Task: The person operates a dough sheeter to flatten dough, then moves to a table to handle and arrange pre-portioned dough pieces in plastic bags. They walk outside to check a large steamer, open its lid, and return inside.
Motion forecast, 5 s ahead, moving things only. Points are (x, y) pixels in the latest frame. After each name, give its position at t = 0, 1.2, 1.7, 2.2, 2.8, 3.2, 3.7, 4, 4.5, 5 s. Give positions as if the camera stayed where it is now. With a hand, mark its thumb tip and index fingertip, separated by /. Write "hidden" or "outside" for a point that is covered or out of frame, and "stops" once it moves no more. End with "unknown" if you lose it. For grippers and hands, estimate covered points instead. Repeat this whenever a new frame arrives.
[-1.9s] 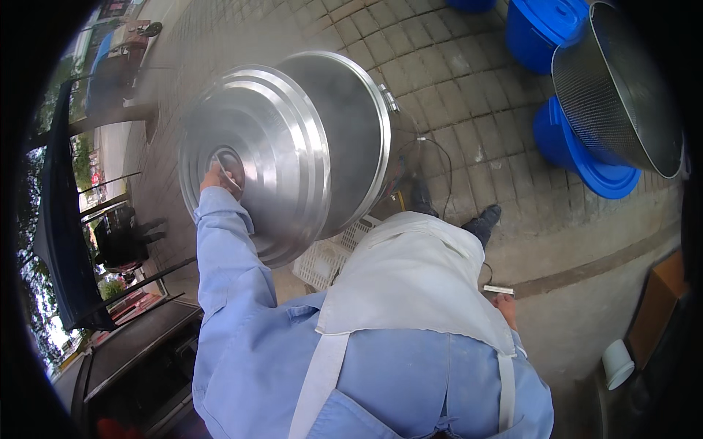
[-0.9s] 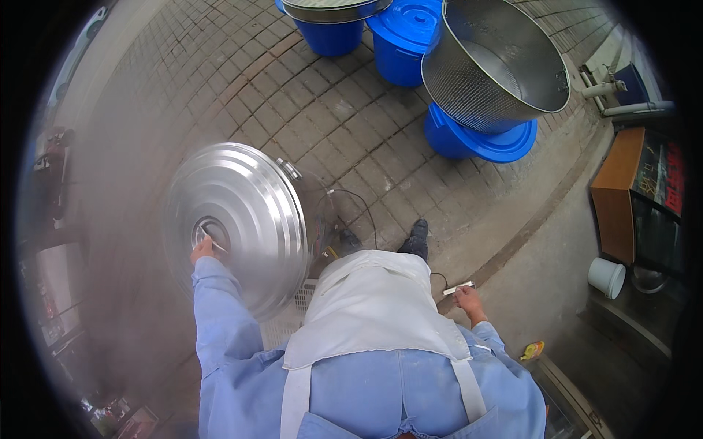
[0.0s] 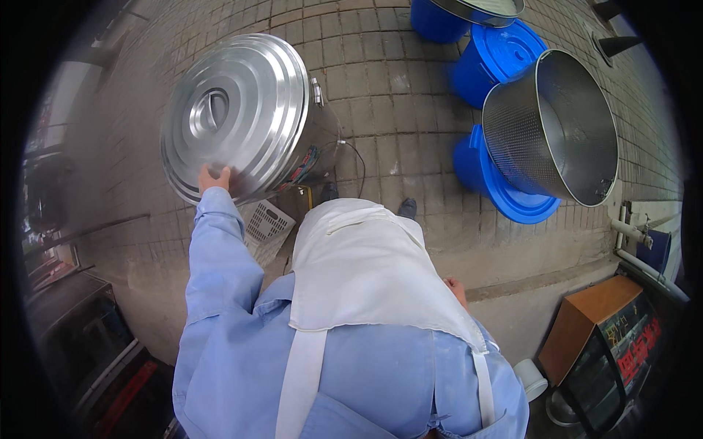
left hand: (226, 170)/(205, 166) (422, 332)/(422, 338) (493, 312)/(495, 310) (508, 328)/(510, 328) (515, 357)/(522, 356) (551, 324)/(560, 314) (513, 418)/(518, 418) outside outside outside
right hand: (444, 281)/(441, 283) (463, 191)/(467, 192) (403, 179)/(406, 172) (417, 249)/(415, 241) (399, 325)/(397, 319) (436, 406)/(433, 403) (449, 426)/(446, 423) outside outside outside

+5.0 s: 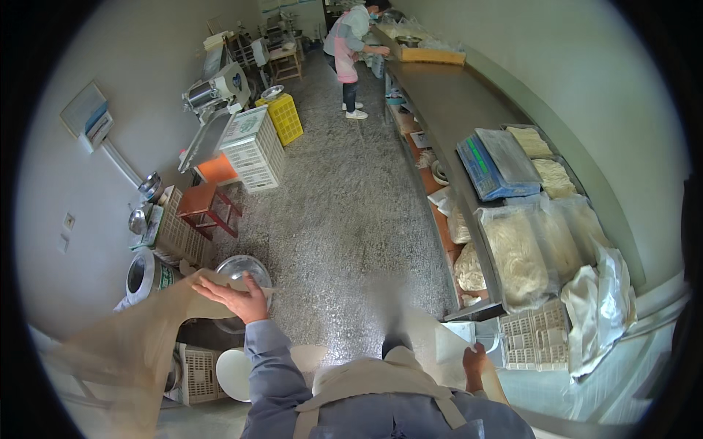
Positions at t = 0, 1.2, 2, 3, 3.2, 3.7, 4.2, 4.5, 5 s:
translucent plastic strip door curtain: (148, 346) hidden hidden hidden hidden outside outside outside outside
left hand: (245, 271)/(203, 275) (310, 195)/(290, 186) (346, 177)/(325, 172) (347, 124)/(337, 115) (372, 128)/(371, 117) (405, 172)/(423, 167) (409, 276)/(436, 285) (430, 341)/(456, 347) outside
right hand: (468, 350)/(473, 344) (402, 212)/(403, 213) (434, 184)/(435, 182) (415, 175)/(418, 179) (410, 197)/(413, 203) (317, 237)/(315, 243) (310, 301)/(308, 313) (356, 395)/(356, 414) outside

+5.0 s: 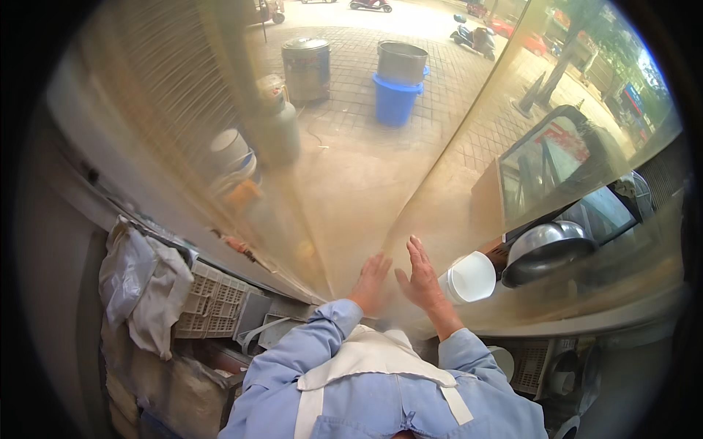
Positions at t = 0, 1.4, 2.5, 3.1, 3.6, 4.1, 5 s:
translucent plastic strip door curtain: (373, 176) (469, 353) stops
left hand: (392, 292)/(389, 258) (295, 138)/(275, 141) (315, 121)/(304, 124) (375, 175)/(383, 184) (367, 177)/(376, 186) (368, 176)/(378, 187) (349, 210)/(355, 222)
right hand: (400, 271)/(411, 242) (410, 109)/(418, 105) (361, 108)/(360, 110) (326, 113)/(321, 114) (332, 119)/(329, 119) (336, 115)/(333, 116) (359, 107)/(358, 108)

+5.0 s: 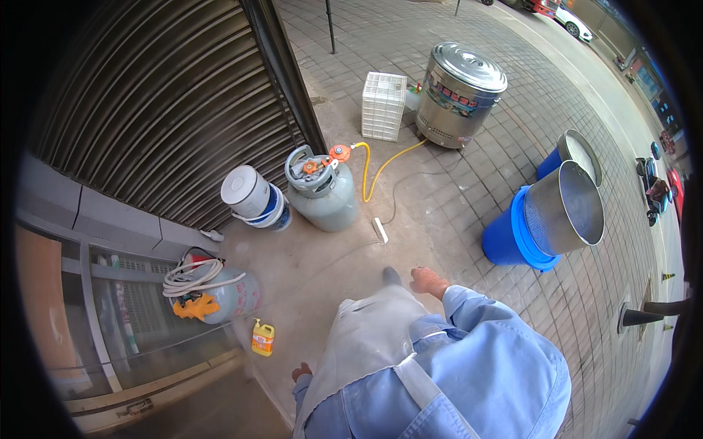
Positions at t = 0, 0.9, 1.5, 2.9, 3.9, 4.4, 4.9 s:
left hand: (304, 361)/(302, 371) (309, 326)/(300, 331) (307, 294)/(297, 295) (342, 251)/(329, 253) (387, 184)/(380, 189) (408, 155)/(404, 159) (416, 136)/(414, 139)
right hand: (411, 285)/(413, 278) (452, 282)/(456, 280) (454, 279)/(458, 280) (481, 288)/(483, 288) (497, 200)/(498, 204) (497, 205)/(497, 210) (473, 208)/(475, 212)

